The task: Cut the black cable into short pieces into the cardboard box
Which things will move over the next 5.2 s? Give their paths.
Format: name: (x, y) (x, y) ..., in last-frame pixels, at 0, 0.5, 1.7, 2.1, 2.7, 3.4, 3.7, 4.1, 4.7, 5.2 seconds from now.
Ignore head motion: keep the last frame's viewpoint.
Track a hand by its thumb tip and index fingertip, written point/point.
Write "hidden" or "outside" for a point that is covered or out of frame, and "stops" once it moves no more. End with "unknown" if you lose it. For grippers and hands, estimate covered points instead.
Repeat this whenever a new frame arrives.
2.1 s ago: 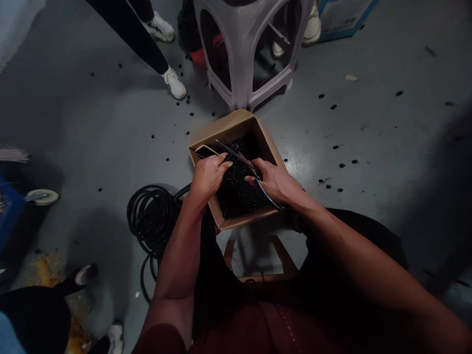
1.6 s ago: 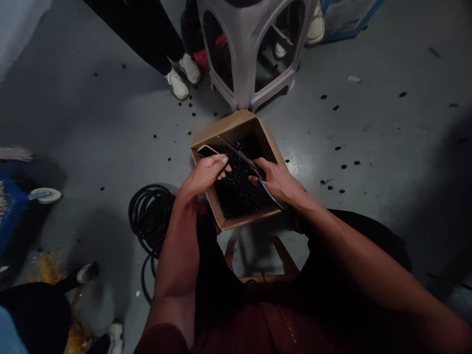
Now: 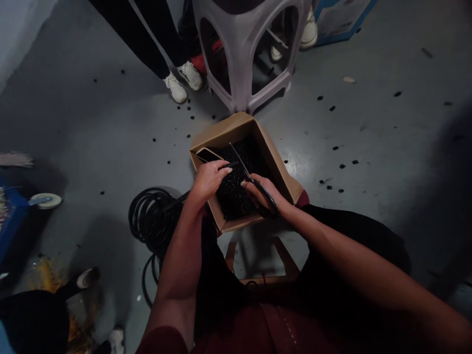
large black-handled scissors: (249, 175) (267, 154) (250, 162) (246, 165) (247, 163) (251, 187) (241, 229) (262, 269) (267, 290) (271, 294)
long black cable: (233, 164) (244, 170) (223, 141) (225, 142) (228, 145) (228, 167) (213, 207) (234, 295) (237, 305) (240, 276)
left hand: (229, 169)/(233, 167) (244, 176)/(246, 172) (222, 150)/(223, 144) (224, 149)/(226, 145) (227, 152)/(227, 145) (226, 176)/(230, 167) (213, 227)/(217, 201) (239, 317)/(241, 286) (241, 320)/(238, 312) (241, 295)/(242, 268)
right hand: (242, 184)/(246, 188) (252, 165)/(256, 159) (244, 174)/(241, 165) (242, 178)/(237, 170) (243, 179)/(240, 169) (245, 199)/(243, 194) (236, 244)/(237, 236) (259, 289)/(260, 277) (262, 312)/(265, 294) (272, 323)/(271, 299)

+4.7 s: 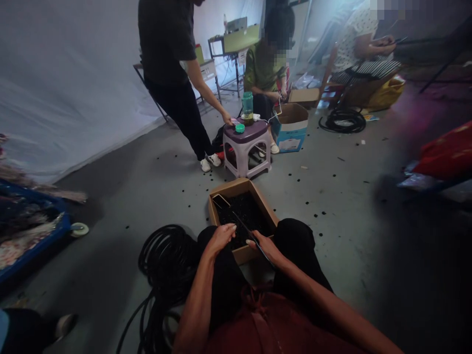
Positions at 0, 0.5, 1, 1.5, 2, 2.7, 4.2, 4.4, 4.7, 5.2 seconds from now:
large black-handled scissors: (250, 234) (252, 233) (253, 233) (254, 235) (259, 223) (258, 216) hidden (238, 217) (246, 223) (256, 243)
long black cable: (236, 225) (238, 226) (239, 226) (240, 225) (235, 223) (246, 236) (220, 230) (220, 230) (223, 227) (234, 229)
left hand: (237, 226)/(236, 237) (238, 231)/(239, 227) (239, 229)/(241, 227) (239, 227)/(240, 235) (236, 229)/(236, 221) (246, 238)/(250, 238) (220, 233)/(220, 231) (220, 234)/(220, 230) (223, 232)/(225, 228) (232, 235)/(234, 231)
right hand: (247, 242)/(250, 242) (251, 243)/(253, 242) (251, 241)/(256, 243) (253, 243)/(256, 244) (254, 231)/(256, 233) (251, 227)/(252, 217) unknown

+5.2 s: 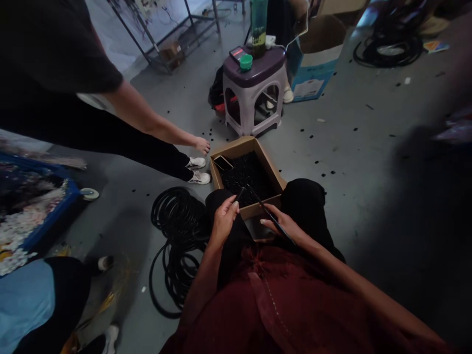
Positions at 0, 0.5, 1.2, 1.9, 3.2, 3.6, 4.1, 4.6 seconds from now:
large black-handled scissors: (263, 207) (272, 214) (275, 215) (270, 210) (259, 203) stops
long black cable: (239, 195) (249, 197) (252, 199) (253, 197) (248, 194) (247, 194) (247, 195) (245, 190)
left hand: (237, 202)/(238, 196) (248, 202)/(248, 195) (251, 205)/(251, 196) (252, 202)/(253, 195) (247, 196)/(250, 195) (247, 197)/(250, 196) (247, 197)/(251, 197) (246, 191)/(249, 192)
right hand: (261, 221)/(259, 207) (265, 224)/(263, 208) (266, 221)/(264, 206) (265, 215)/(263, 210) (257, 209)/(256, 207) (257, 211)/(255, 208) (257, 210)/(255, 208) (255, 206)/(256, 205)

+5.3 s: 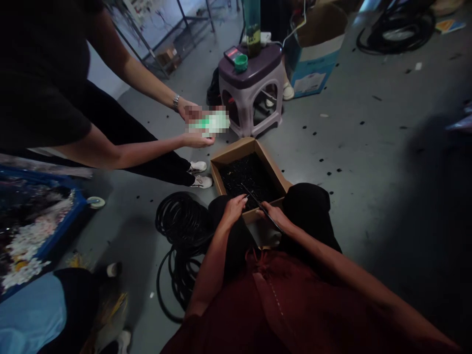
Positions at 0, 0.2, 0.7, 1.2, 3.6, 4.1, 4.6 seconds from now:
large black-handled scissors: (260, 205) (261, 206) (264, 205) (265, 193) (254, 197) (273, 191) (265, 193)
long black cable: (246, 197) (247, 196) (247, 194) (253, 204) (237, 226) (233, 209) (241, 224)
left hand: (246, 199)/(247, 196) (246, 199)/(248, 196) (246, 197)/(246, 194) (252, 212)/(253, 201) unknown
right hand: (258, 213)/(260, 212) (258, 212)/(261, 211) (260, 210)/(263, 210) (256, 203)/(259, 197) (244, 208)/(247, 201) (259, 199)/(265, 192) (253, 208)/(259, 197)

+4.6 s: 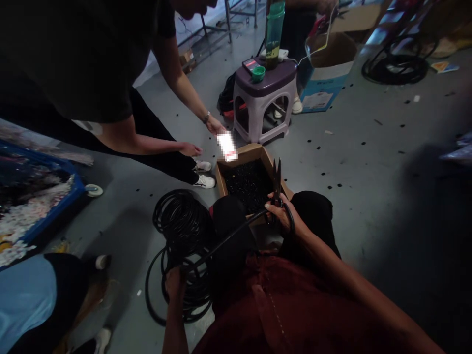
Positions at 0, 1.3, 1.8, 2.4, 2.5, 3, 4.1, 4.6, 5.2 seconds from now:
large black-handled scissors: (277, 193) (283, 198) (284, 199) (275, 185) (274, 183) (268, 162) (265, 157) (268, 157) (262, 157)
long black cable: (247, 222) (262, 214) (263, 212) (260, 199) (258, 195) (232, 144) (244, 148) (223, 137) (219, 137)
left hand: (183, 274)/(187, 271) (258, 222)/(259, 214) (261, 219)/(261, 212) (255, 204)/(254, 200) (253, 199)/(252, 196) (229, 151)/(230, 146) (240, 151)/(243, 152) (221, 141)/(222, 142) (217, 141)/(219, 141)
right hand: (265, 205)/(270, 197) (271, 206)/(275, 200) (272, 205)/(276, 199) (265, 193)/(268, 189) (265, 190)/(267, 186) (264, 166)/(262, 168) (258, 157)/(260, 156) (262, 161)/(263, 157) (258, 161)/(259, 159)

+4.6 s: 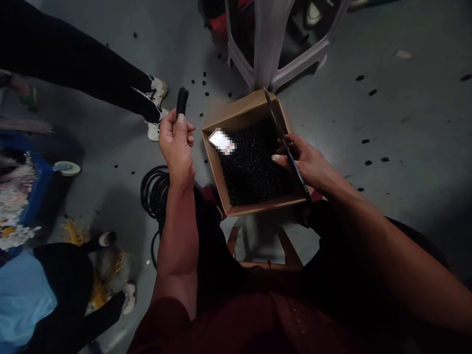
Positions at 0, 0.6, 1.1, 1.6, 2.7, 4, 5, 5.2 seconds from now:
large black-handled scissors: (285, 147) (274, 146) (268, 151) (267, 153) (262, 152) (270, 152) stops
long black cable: (181, 103) (172, 102) (208, 111) (200, 108) (230, 114) (251, 133) (251, 137) (249, 148)
left hand: (178, 113)/(181, 115) (170, 114)/(175, 114) (202, 116)/(208, 119) (197, 113)/(201, 115) (225, 122)/(229, 117) (252, 137)/(259, 133) (251, 138)/(256, 143) (253, 139)/(256, 150)
right hand: (272, 158)/(276, 142) (263, 159)/(266, 145) (259, 165)/(261, 152) (257, 164)/(259, 152) (254, 164)/(256, 154) (259, 159)/(260, 150) (270, 168)/(266, 159) (270, 168)/(266, 158)

